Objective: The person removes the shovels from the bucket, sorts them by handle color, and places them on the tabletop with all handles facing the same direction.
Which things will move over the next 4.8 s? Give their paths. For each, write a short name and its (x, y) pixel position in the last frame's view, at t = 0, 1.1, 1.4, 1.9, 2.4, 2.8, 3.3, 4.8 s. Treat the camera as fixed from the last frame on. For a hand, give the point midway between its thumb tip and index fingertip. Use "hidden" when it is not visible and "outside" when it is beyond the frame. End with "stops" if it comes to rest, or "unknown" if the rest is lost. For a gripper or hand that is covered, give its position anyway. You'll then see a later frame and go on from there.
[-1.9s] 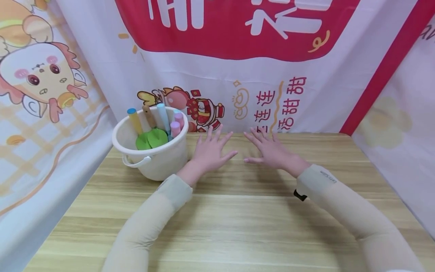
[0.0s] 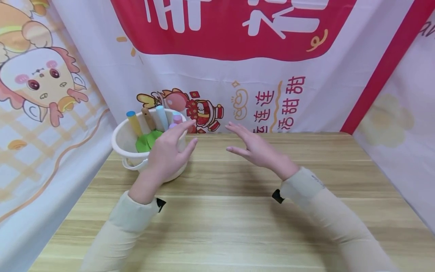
left hand: (194, 131) (127, 115) (115, 114) (101, 116) (98, 123) (103, 128) (108, 130) (113, 131)
right hand: (223, 137) (209, 133) (203, 133) (196, 132) (188, 134) (183, 135) (180, 134) (181, 132)

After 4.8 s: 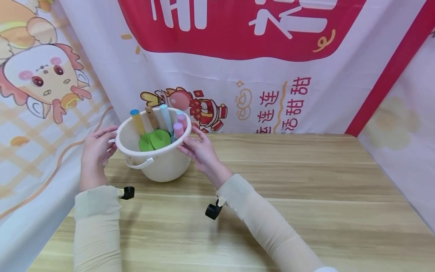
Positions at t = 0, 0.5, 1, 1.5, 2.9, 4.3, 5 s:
white plastic bucket: (156, 147) (157, 147) (159, 148) (161, 148) (166, 151) (170, 153) (174, 153)
purple shovel with pink handle: (178, 133) (180, 134) (182, 134) (183, 134) (189, 137) (196, 139) (200, 139)
left hand: (117, 129) (118, 130) (119, 131) (120, 131) (125, 133) (131, 132) (134, 133)
right hand: (184, 131) (186, 132) (187, 132) (189, 133) (195, 135) (202, 136) (206, 136)

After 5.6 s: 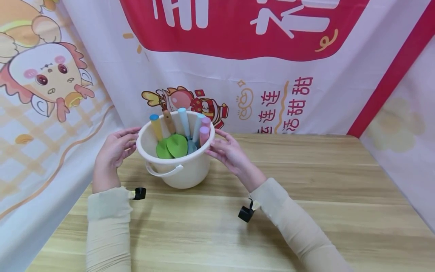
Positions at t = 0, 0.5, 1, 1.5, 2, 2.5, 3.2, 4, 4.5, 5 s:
white plastic bucket: (177, 152) (179, 152) (182, 152) (186, 153) (190, 153) (192, 153) (195, 153) (199, 154) (202, 154) (205, 154)
purple shovel with pink handle: (204, 139) (206, 139) (209, 139) (214, 141) (218, 141) (221, 141) (223, 142) (228, 143) (231, 143) (234, 143)
left hand: (137, 131) (140, 131) (142, 132) (146, 132) (150, 132) (152, 133) (156, 132) (161, 133) (163, 133) (166, 134)
right hand: (210, 135) (212, 135) (216, 135) (220, 136) (225, 137) (227, 137) (231, 137) (235, 138) (238, 138) (241, 138)

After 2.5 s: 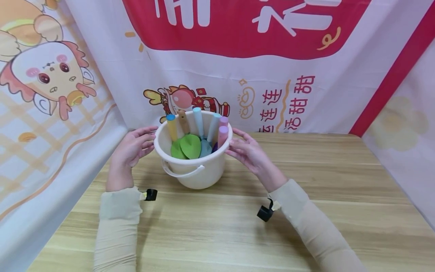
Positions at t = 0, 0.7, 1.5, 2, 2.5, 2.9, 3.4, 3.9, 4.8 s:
white plastic bucket: (194, 152) (197, 152) (200, 152) (203, 152) (207, 153) stops
purple shovel with pink handle: (222, 140) (225, 141) (229, 142) (232, 142) (235, 142) stops
left hand: (154, 131) (158, 131) (162, 131) (164, 132) (168, 132) (170, 133) stops
right hand: (229, 135) (232, 136) (237, 136) (239, 136) (243, 136) (246, 137) (245, 136) (246, 137) (250, 131)

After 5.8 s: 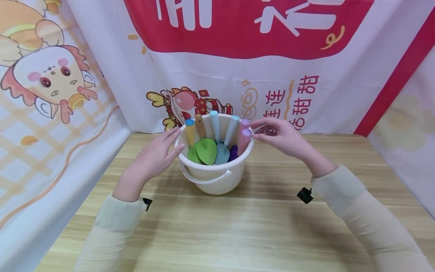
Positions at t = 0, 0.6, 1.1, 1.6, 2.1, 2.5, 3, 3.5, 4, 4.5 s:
right hand: (248, 131) (243, 134) (240, 134) (236, 136) (236, 134) (234, 133) (236, 127) (239, 123) (242, 118) (247, 114)

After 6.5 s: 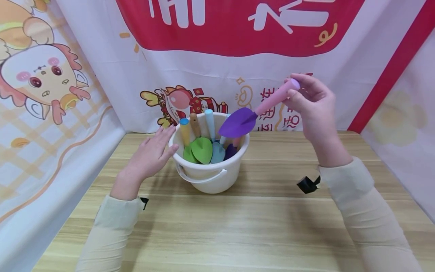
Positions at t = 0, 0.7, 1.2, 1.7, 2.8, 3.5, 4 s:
purple shovel with pink handle: (260, 110) (279, 104) (297, 102) (309, 101) (308, 119) (305, 127) (302, 134)
right hand: (285, 82) (313, 76) (335, 77) (347, 81) (339, 102) (333, 114) (327, 121)

